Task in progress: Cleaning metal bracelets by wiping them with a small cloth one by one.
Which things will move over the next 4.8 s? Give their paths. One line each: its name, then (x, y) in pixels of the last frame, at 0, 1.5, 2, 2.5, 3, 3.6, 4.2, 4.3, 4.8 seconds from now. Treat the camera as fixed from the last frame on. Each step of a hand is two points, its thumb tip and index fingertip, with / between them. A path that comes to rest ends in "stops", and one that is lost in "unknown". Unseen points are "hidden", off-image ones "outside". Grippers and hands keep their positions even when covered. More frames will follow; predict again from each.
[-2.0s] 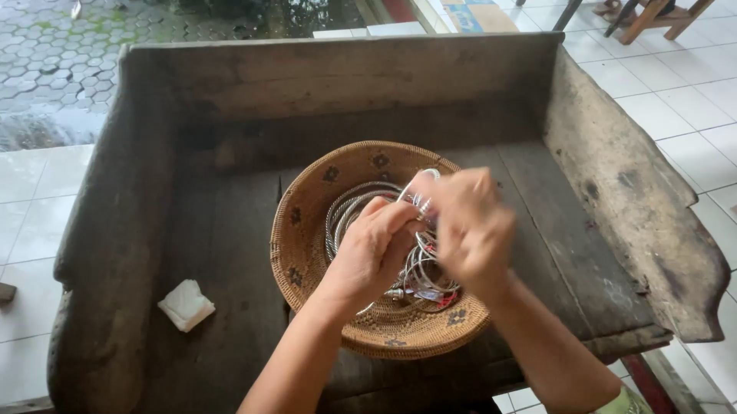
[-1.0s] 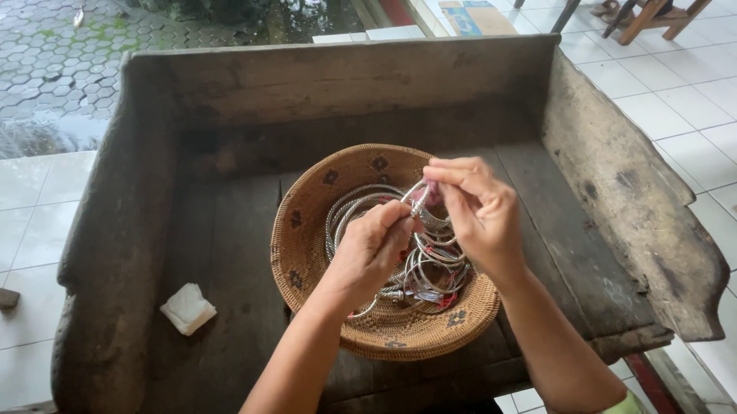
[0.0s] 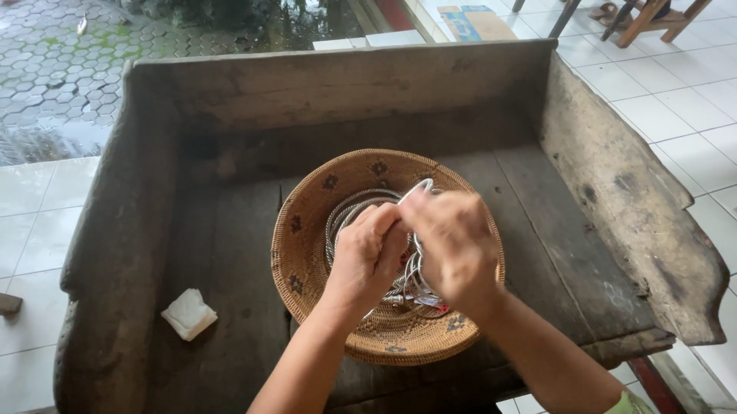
textured silver bracelet: (415, 198) (418, 199) (432, 208) (417, 204) (422, 193) (410, 204) (413, 195) (416, 199) (421, 202)
small pink cloth: hidden (425, 208) (431, 199) (422, 189) (421, 199) (420, 214) (413, 193) (431, 197) (435, 196)
left hand: (406, 223)/(412, 232) (416, 226)/(414, 242) (427, 242)/(430, 255) (413, 228)/(422, 240) (407, 224)/(416, 243) (406, 223)/(418, 238) (409, 228)/(416, 242) (417, 230)/(421, 244) (411, 229)/(426, 243)
right hand: (418, 215)/(394, 203) (441, 220)/(413, 199) (432, 190)/(425, 172) (436, 189)/(418, 166) (405, 222)/(392, 217) (442, 210)/(414, 191) (438, 215)/(411, 197) (451, 186)/(428, 168) (448, 197)/(435, 178)

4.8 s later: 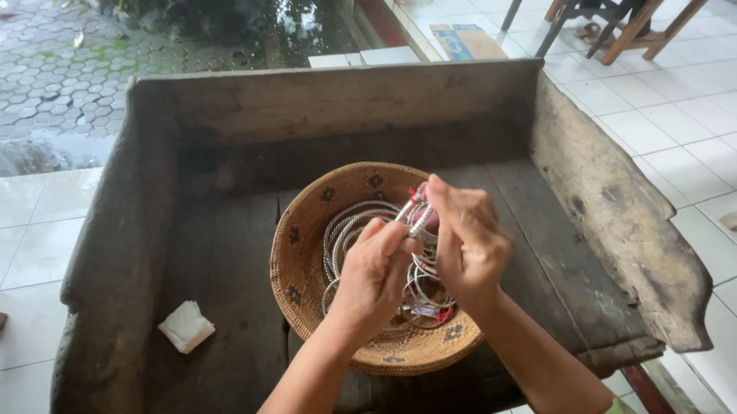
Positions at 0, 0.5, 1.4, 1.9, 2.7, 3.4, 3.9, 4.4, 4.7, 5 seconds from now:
textured silver bracelet: (415, 215) (430, 220) (414, 218) (414, 217) (416, 217) (418, 222) (412, 223) (407, 218) (421, 218) (419, 209)
small pink cloth: (428, 209) (412, 206) (436, 209) (434, 207) (418, 207) (425, 222) (416, 205) (413, 202) (424, 198) (405, 214)
left hand: (405, 241)/(421, 255) (417, 250)/(420, 269) (404, 239)/(420, 246) (406, 240)/(419, 251) (415, 242)/(424, 251) (407, 238)/(423, 252) (402, 234)/(419, 248) (403, 236)/(413, 245) stops
right hand: (441, 210)/(428, 192) (428, 208)/(409, 194) (448, 202)/(424, 189) (455, 201)/(427, 187) (430, 196)/(418, 181) (432, 207)/(423, 196) (429, 230)/(415, 216) (434, 218)/(408, 210) (445, 198)/(424, 190) (413, 235)/(391, 232)

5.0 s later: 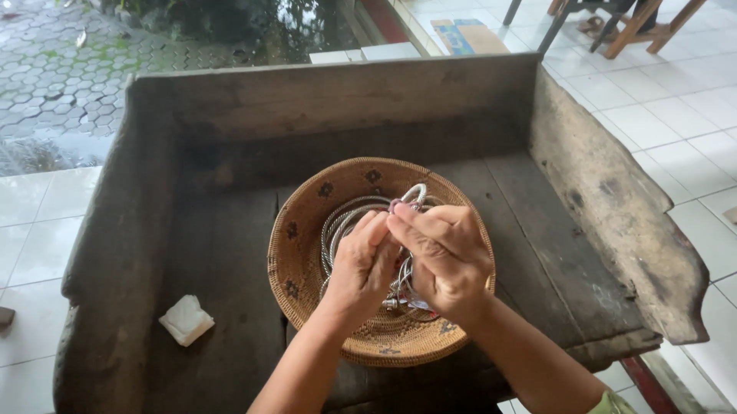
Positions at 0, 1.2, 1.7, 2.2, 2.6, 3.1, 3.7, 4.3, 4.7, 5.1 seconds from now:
textured silver bracelet: (412, 201) (404, 216) (397, 214) (410, 207) (408, 210) (405, 213) (409, 197) (407, 206) (408, 202) (396, 212)
small pink cloth: (397, 206) (414, 189) (401, 198) (423, 203) (420, 200) (408, 199) (394, 197) (422, 192) (409, 189) (402, 192)
left hand: (397, 232)/(403, 252) (391, 226)/(407, 237) (395, 225)/(408, 236) (392, 225)/(414, 235) (396, 228)/(410, 239) (395, 224)/(411, 232) (393, 225)/(400, 239) (394, 223)/(409, 223) (397, 220)/(405, 227) (393, 218)/(401, 219)
right hand: (406, 227)/(383, 224) (434, 212)/(411, 197) (417, 220)/(396, 209) (430, 189)/(419, 179) (437, 190)/(413, 181) (414, 203)/(403, 192) (404, 221)/(384, 208) (434, 194)/(423, 177) (418, 216)/(392, 209) (419, 214)/(392, 203)

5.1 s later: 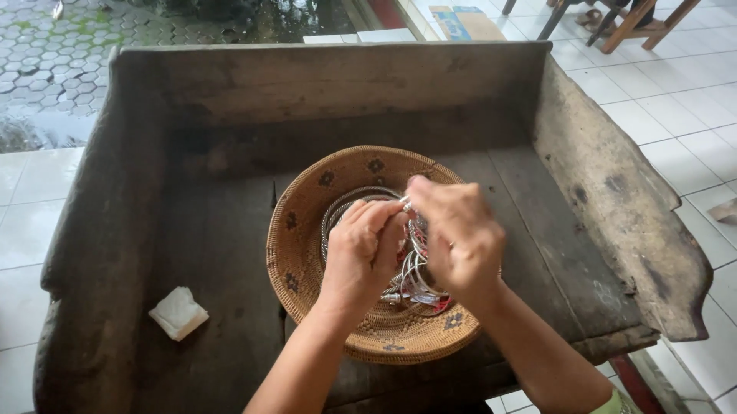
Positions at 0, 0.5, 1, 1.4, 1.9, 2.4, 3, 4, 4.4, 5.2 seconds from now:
textured silver bracelet: (407, 205) (423, 203) (414, 199) (412, 206) (389, 194) (400, 200) (410, 221) (416, 227) (413, 224) (399, 241)
small pink cloth: (415, 184) (432, 191) (415, 189) (416, 191) (414, 198) (412, 200) (402, 208) (409, 207) (396, 231) (406, 227)
left hand: (404, 212)/(412, 213) (410, 220)/(424, 224) (410, 220)/(418, 226) (409, 218)/(416, 225) (356, 195)/(381, 192) (381, 204)/(402, 204) (427, 257)/(418, 183) (436, 268)/(424, 192) (427, 264)/(430, 201) (393, 214)/(418, 233)
right hand: (431, 208)/(403, 196) (439, 186)/(431, 171) (438, 212)/(410, 197) (442, 204)/(413, 192) (422, 197)/(418, 178) (411, 198)/(415, 189) (414, 210)/(413, 199) (418, 199)/(425, 202) (386, 231)/(397, 224) (408, 220)/(410, 233)

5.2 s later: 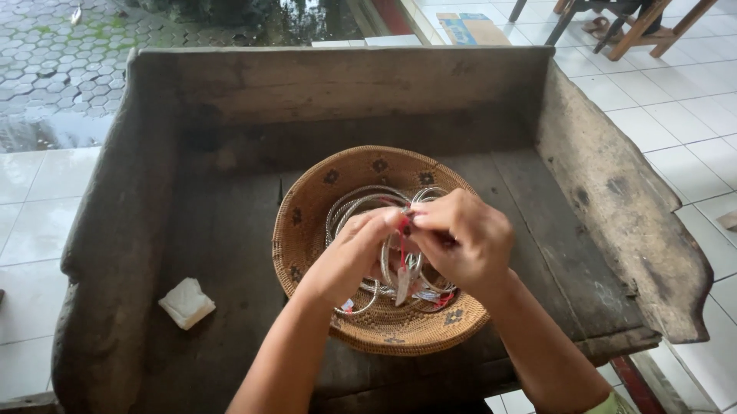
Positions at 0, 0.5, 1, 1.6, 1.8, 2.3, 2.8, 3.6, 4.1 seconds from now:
textured silver bracelet: (401, 236) (413, 229) (388, 213) (397, 215) (401, 214) (407, 260) (416, 227) (415, 236) (411, 223)
small pink cloth: (408, 222) (403, 217) (400, 207) (435, 185) (405, 216) (401, 221) (402, 210) (426, 225) (440, 234)
left hand: (395, 210)/(419, 229) (431, 278)/(423, 175) (404, 239)/(399, 165) (381, 202)/(407, 174) (401, 226)/(412, 176) (407, 225)/(436, 228) (431, 271)/(428, 197) (418, 264)/(442, 211) (413, 248)/(421, 194)
right hand: (409, 215)/(412, 227) (413, 216)/(416, 210) (408, 214)/(417, 205) (443, 191)/(450, 185) (412, 212)/(412, 210) (410, 239)/(413, 245) (425, 204)/(428, 212) (396, 233)/(394, 227) (447, 248)/(443, 242)

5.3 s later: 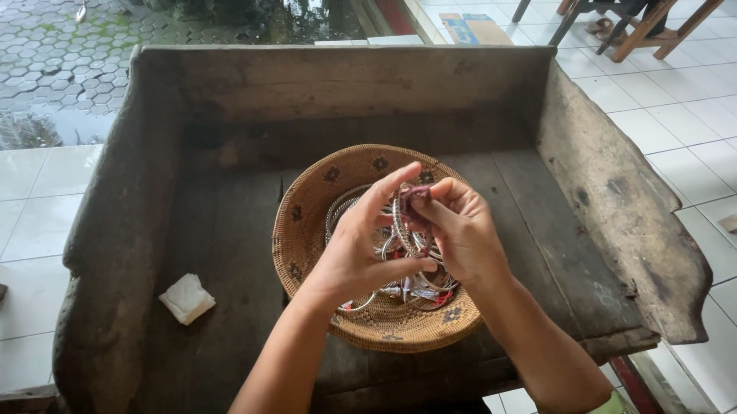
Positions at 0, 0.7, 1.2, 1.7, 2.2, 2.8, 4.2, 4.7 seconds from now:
textured silver bracelet: (404, 221) (414, 228) (405, 229) (415, 263) (417, 233) (414, 238) (420, 284) (421, 236)
small pink cloth: (416, 204) (400, 211) (412, 212) (420, 224) (408, 221) (405, 254) (435, 240) (415, 221)
left hand: (434, 267)/(415, 168) (427, 267)/(416, 170) (419, 257)/(421, 192) (417, 224)/(445, 244) (434, 271)/(437, 225) (421, 258)/(442, 197) (421, 245)/(446, 280) (431, 276)/(441, 207)
right hand: (420, 202)/(423, 198) (408, 210)/(417, 211) (414, 206)/(423, 209) (424, 232)/(425, 235) (425, 206)/(431, 216) (391, 231)/(392, 229) (419, 255)/(417, 266) (425, 213)/(435, 223)

